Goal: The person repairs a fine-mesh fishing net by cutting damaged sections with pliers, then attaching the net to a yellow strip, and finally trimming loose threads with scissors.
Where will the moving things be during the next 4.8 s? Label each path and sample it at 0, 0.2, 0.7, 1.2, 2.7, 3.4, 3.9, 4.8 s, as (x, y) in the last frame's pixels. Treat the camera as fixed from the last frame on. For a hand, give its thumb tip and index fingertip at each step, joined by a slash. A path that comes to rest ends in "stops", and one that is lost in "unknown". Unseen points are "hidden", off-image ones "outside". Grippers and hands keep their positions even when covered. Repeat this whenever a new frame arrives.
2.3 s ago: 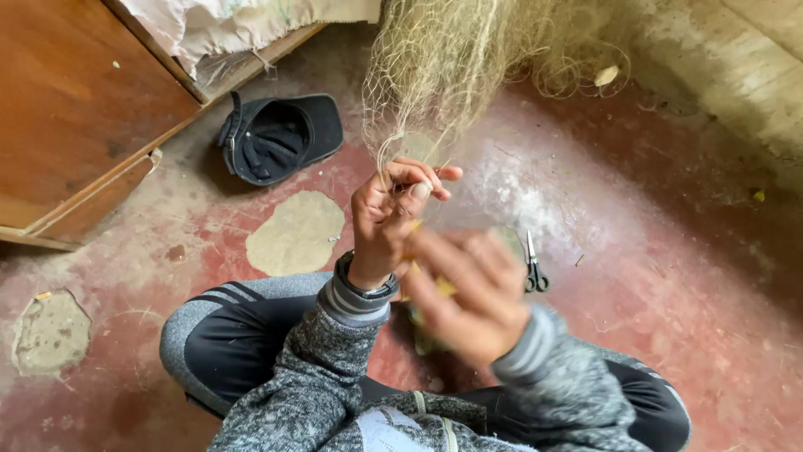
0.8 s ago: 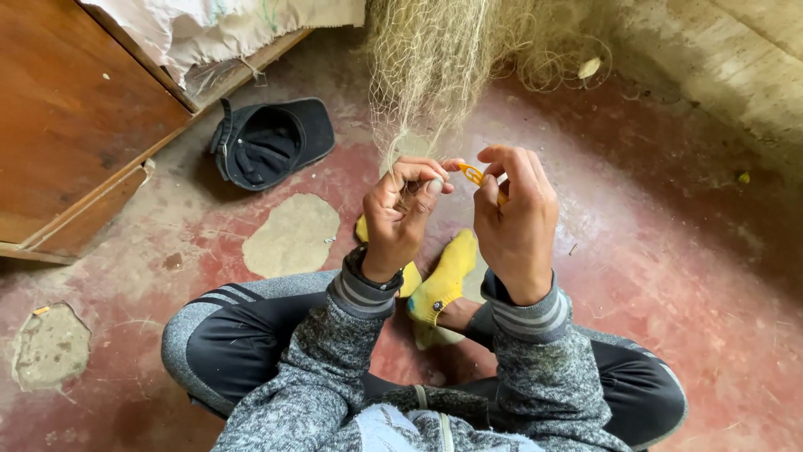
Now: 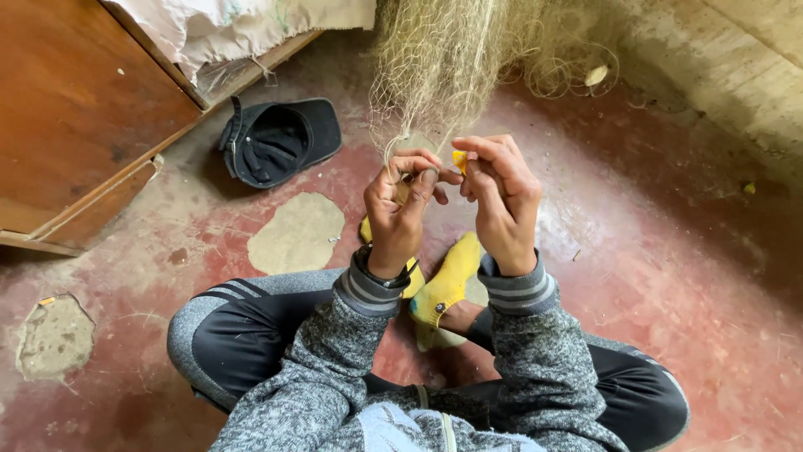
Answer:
yellow netting needle: (462, 162) (457, 167) (452, 188) (495, 187) (477, 241) (449, 271) (457, 282) (536, 251)
fine-mesh fishing net: (445, 56) (441, 59) (436, 61) (436, 67) (432, 78) (433, 80) stops
left hand: (429, 169)/(433, 171) (432, 170)/(435, 173) (426, 169)/(428, 172) (425, 170)/(426, 169) (423, 176)/(424, 178) (431, 182)/(432, 184) (437, 187)/(438, 189) (416, 182)/(424, 201)
right hand: (470, 159)/(454, 141) (451, 171)/(439, 159) (452, 194)/(452, 178) (480, 178)/(479, 168) (459, 241)/(442, 234) (447, 274)/(423, 259) (450, 278)/(428, 268) (512, 247)/(496, 237)

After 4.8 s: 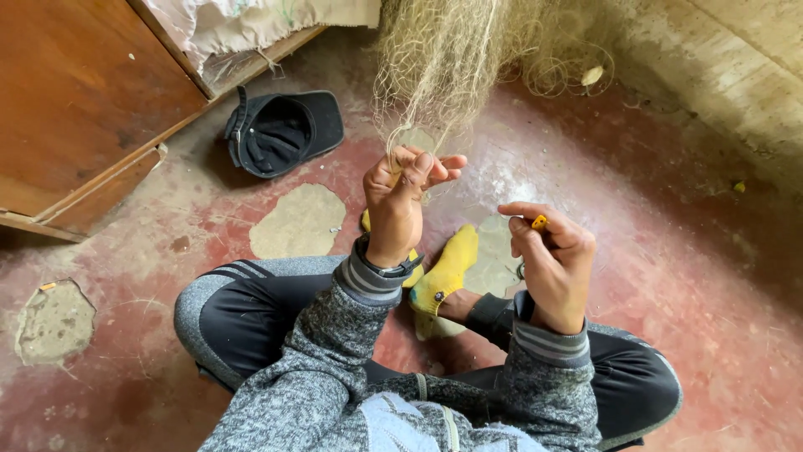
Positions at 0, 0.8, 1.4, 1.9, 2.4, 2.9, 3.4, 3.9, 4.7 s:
yellow netting needle: (538, 222) (536, 227) (564, 178) (575, 136) (577, 142) (449, 207) (416, 230) (452, 220) (468, 156)
fine-mesh fishing net: (448, 56) (443, 61) (442, 60) (439, 59) (440, 57) (460, 62) stops
left hand: (425, 156)/(432, 175) (442, 159)/(406, 181) (423, 155)/(419, 177) (423, 156)/(422, 176) (425, 159)/(421, 180) (436, 152)/(454, 188) (447, 172)/(452, 195) (440, 158)/(444, 174) (433, 157)/(433, 171)
right hand: (515, 220)/(500, 210) (505, 224)/(495, 218) (530, 173)/(522, 166) (543, 127)/(533, 130) (543, 131)/(536, 134) (436, 206)/(421, 189) (418, 224)/(404, 214) (458, 223)/(442, 215) (483, 158)/(476, 150)

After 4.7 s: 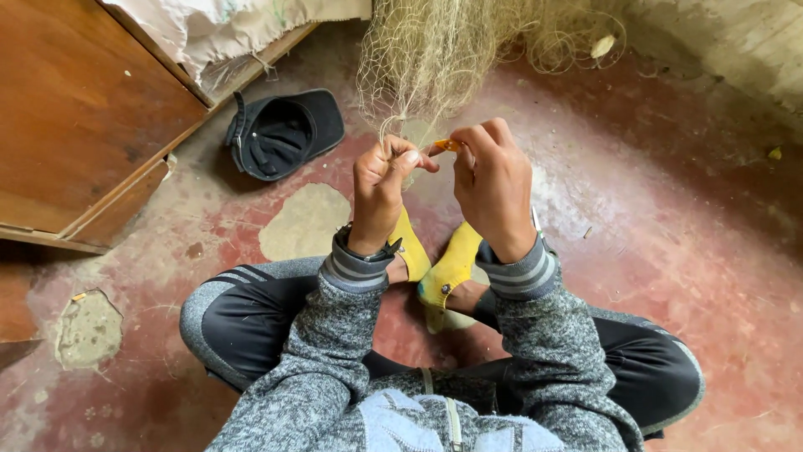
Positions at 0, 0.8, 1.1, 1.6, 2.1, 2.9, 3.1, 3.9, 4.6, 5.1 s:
yellow netting needle: (449, 147) (451, 148) (452, 153) (448, 153) (457, 147) (428, 153) (444, 195) (474, 143) (468, 157) (466, 153)
left hand: (412, 152)/(414, 166) (397, 147)/(403, 160) (399, 150)/(404, 163) (400, 149)/(405, 159) (410, 156)/(418, 168) (420, 160)/(424, 173) (416, 161)/(421, 175) (418, 169)/(424, 183) stops
right hand: (465, 149)/(457, 141) (446, 145)/(439, 140) (444, 148)/(439, 144) (442, 153)/(441, 147) (450, 144)/(448, 138) (436, 149)/(429, 141) (450, 188)/(437, 183) (478, 150)/(469, 137) (463, 153)/(448, 143) (463, 150)/(450, 138)

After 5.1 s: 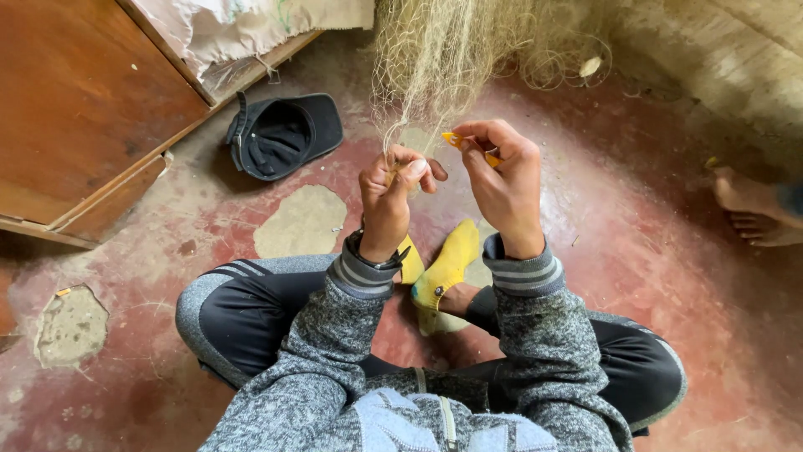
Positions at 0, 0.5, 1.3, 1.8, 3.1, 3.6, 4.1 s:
yellow netting needle: (469, 148) (468, 147) (458, 147) (444, 146) (526, 112) (534, 62) (500, 44)
fine-mesh fishing net: (439, 55) (440, 55) (445, 52) (441, 51) (416, 55) (409, 52) (404, 50)
left hand: (419, 161)/(423, 176) (420, 161)/(424, 175) (427, 169)/(432, 173) (421, 163)/(425, 172) (404, 162)/(392, 165) (402, 162)/(390, 167) (400, 162)/(385, 168)
right hand: (467, 146)/(455, 133) (465, 144)/(456, 134) (427, 145)/(443, 113) (440, 145)/(419, 130) (492, 107)/(484, 109) (517, 48)/(502, 51) (494, 19)/(483, 26)

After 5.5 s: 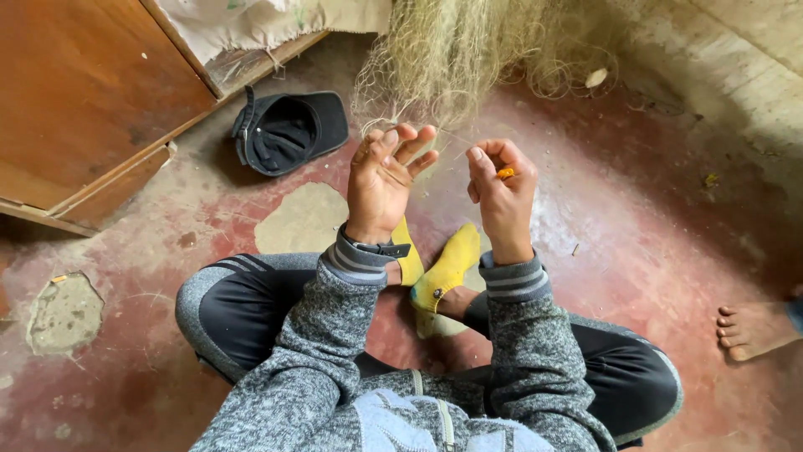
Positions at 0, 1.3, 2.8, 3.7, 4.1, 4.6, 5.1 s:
yellow netting needle: (506, 173) (460, 75) (440, 104) (444, 118) (355, 240) (369, 242) (480, 140)
fine-mesh fishing net: (449, 56) (444, 34) (449, 36) (446, 45) (456, 45) (457, 45) (463, 47)
left hand: (392, 134)/(389, 152) (416, 122)/(420, 144) (419, 135)/(437, 150) (406, 135)/(403, 168) (421, 143)/(436, 167) (436, 146)/(443, 163) (438, 140)/(446, 155)
right hand: (474, 150)/(471, 153) (478, 68)/(467, 70) (456, 98)/(437, 91) (415, 134)/(448, 125) (363, 222)/(355, 225) (395, 232)/(369, 224) (471, 132)/(469, 125)

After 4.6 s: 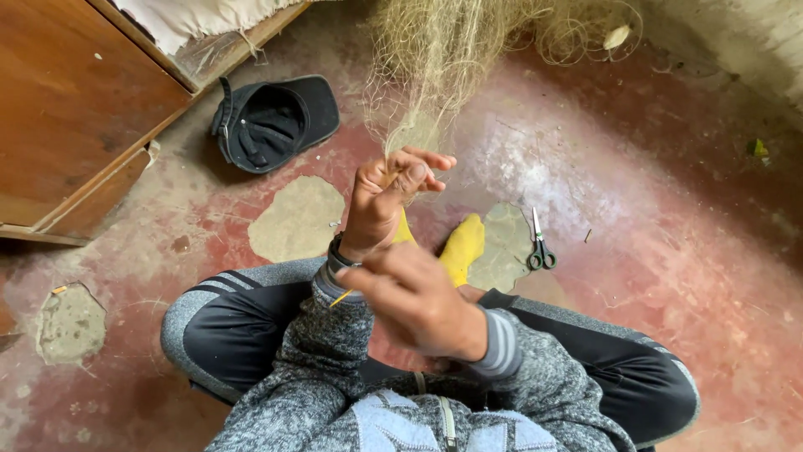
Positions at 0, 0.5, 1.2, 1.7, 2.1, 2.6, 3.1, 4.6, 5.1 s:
yellow netting needle: (343, 296) (473, 153) (465, 144) (467, 158) (460, 157) (622, 238) (478, 209) (505, 269) (581, 248)
left hand: (420, 168)/(430, 184) (421, 162)/(433, 176) (424, 168)/(434, 185) (421, 164)/(430, 181) (421, 166)/(431, 180) (394, 156)/(407, 177) (393, 159)/(403, 157) (416, 173)/(418, 165) (430, 193)/(430, 185)
right hand: (373, 281)/(341, 276) (462, 144)/(460, 135) (466, 144)/(462, 143) (465, 155)/(477, 116) (460, 160)/(445, 138) (614, 242)/(624, 235) (462, 214)/(454, 200) (472, 258)/(466, 254) (539, 248)/(531, 233)

